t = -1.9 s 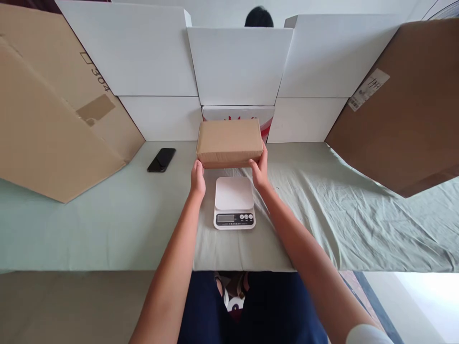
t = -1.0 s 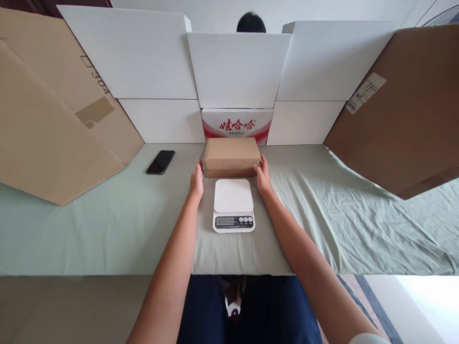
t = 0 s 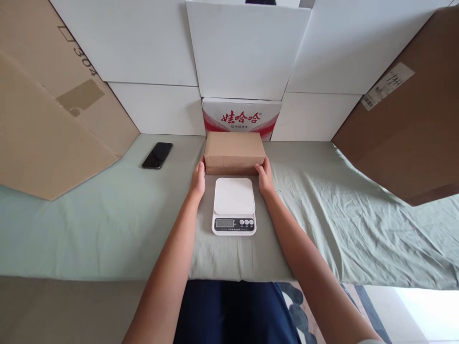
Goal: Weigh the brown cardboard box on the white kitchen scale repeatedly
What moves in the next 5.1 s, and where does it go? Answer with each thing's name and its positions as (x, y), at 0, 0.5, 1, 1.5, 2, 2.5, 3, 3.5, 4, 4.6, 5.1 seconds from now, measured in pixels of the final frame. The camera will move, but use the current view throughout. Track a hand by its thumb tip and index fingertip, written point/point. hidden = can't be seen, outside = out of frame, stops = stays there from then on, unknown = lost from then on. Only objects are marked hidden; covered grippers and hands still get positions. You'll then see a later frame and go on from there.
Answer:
small brown cardboard box: (235, 153) (234, 152) (234, 151) (231, 153) (240, 160) (238, 182) (235, 183) (235, 182) (236, 183) (245, 148) (241, 153)
left hand: (201, 160)/(208, 154) (203, 162)/(210, 158) (204, 167)/(209, 162) (202, 167)/(206, 161) (205, 199)/(208, 177) (198, 209)/(204, 191) (193, 208)/(199, 190) (191, 211)/(195, 189) (192, 209)/(195, 188) (209, 159)/(217, 154) (206, 156)/(217, 157)
right hand: (256, 165)/(257, 152) (254, 166)/(254, 154) (255, 167)/(255, 157) (250, 172)/(255, 156) (263, 196)/(275, 172) (263, 212)/(270, 185) (260, 211)/(267, 186) (263, 212)/(274, 184) (265, 209)/(269, 183) (266, 166)/(270, 150) (261, 165)/(268, 152)

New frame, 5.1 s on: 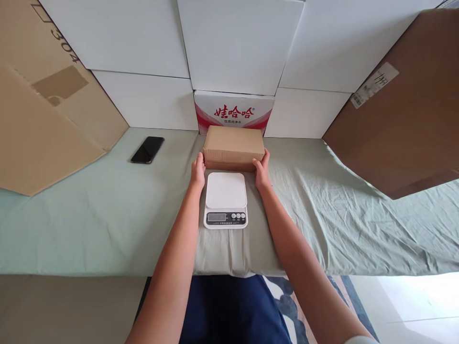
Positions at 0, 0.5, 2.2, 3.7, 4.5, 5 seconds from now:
right hand: (254, 160)/(260, 147) (252, 161)/(253, 147) (251, 160)/(250, 151) (251, 160)/(250, 151) (248, 162)/(250, 148) (247, 162)/(255, 145)

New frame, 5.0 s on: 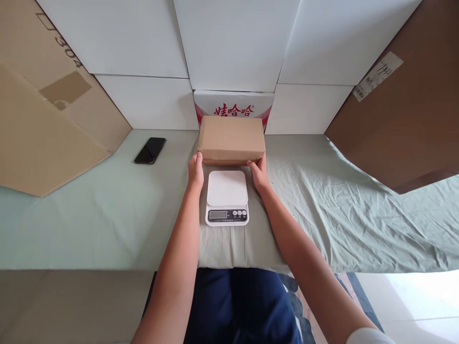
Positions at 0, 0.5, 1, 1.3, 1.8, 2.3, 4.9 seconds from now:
small brown cardboard box: (231, 140) (230, 169) (230, 174) (229, 172) (229, 172) (229, 173) (233, 153)

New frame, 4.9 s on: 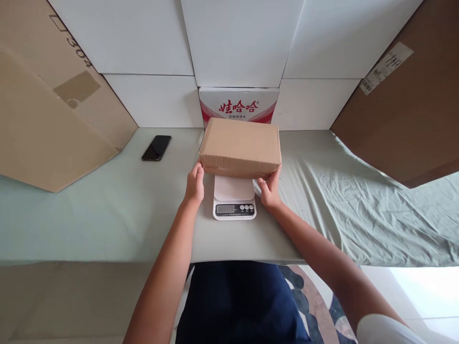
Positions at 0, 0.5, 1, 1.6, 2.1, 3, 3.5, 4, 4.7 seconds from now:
small brown cardboard box: (240, 148) (242, 167) (241, 168) (238, 168) (239, 167) (234, 145) (234, 145) (234, 144) (236, 140)
left hand: (199, 167)/(210, 159) (197, 198)/(210, 180) (197, 201)/(210, 183) (189, 199)/(205, 183) (189, 198)/(204, 183) (203, 148)/(211, 147) (201, 151)/(208, 147) (202, 153)/(208, 148) (195, 164)/(206, 152)
right hand: (258, 177)/(275, 150) (265, 192)/(275, 167) (264, 193)/(275, 168) (265, 194)/(274, 169) (272, 191)/(275, 165) (258, 149)/(265, 132) (255, 150)/(262, 135) (255, 151)/(257, 138) (261, 162)/(274, 139)

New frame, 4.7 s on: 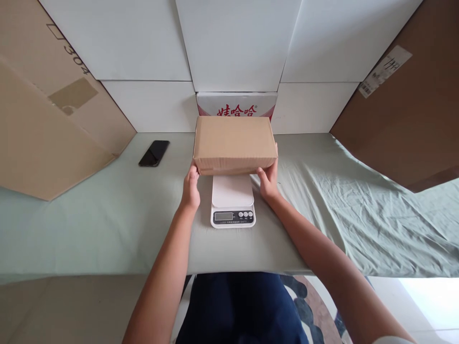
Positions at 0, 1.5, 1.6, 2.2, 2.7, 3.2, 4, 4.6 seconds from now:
small brown cardboard box: (235, 145) (236, 174) (236, 174) (236, 174) (235, 159) (233, 149) stops
left hand: (192, 171)/(203, 157) (184, 210)/(202, 188) (183, 210)/(200, 186) (181, 210)/(196, 184) (192, 192)/(199, 171) (198, 155)/(208, 151) (185, 155)/(199, 149) (191, 154)/(208, 151)
right hand: (259, 168)/(273, 144) (264, 196)/(271, 173) (265, 196)/(274, 172) (272, 195)/(279, 171) (266, 176)/(279, 148) (254, 158)/(262, 141) (259, 158)/(267, 146) (254, 160)/(254, 145)

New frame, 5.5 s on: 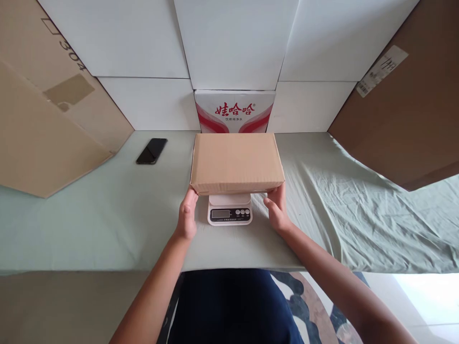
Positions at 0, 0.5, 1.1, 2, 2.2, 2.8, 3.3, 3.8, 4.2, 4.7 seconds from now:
small brown cardboard box: (237, 163) (233, 171) (233, 171) (233, 172) (233, 171) (233, 172) (233, 172) (233, 172) (233, 172) (235, 155)
left hand: (185, 205)/(204, 179) (181, 208)/(198, 183) (180, 207)/(195, 183) (182, 203)/(202, 185) (181, 203)/(200, 184) (174, 201)/(193, 180) unknown
right hand: (263, 197)/(274, 167) (260, 199)/(269, 171) (263, 198)/(272, 172) (261, 200)/(266, 176) (262, 200)/(268, 176) (278, 187)/(280, 172) (282, 183)/(279, 173) (281, 182)/(278, 172) (276, 192)/(278, 173) (262, 181)/(270, 156)

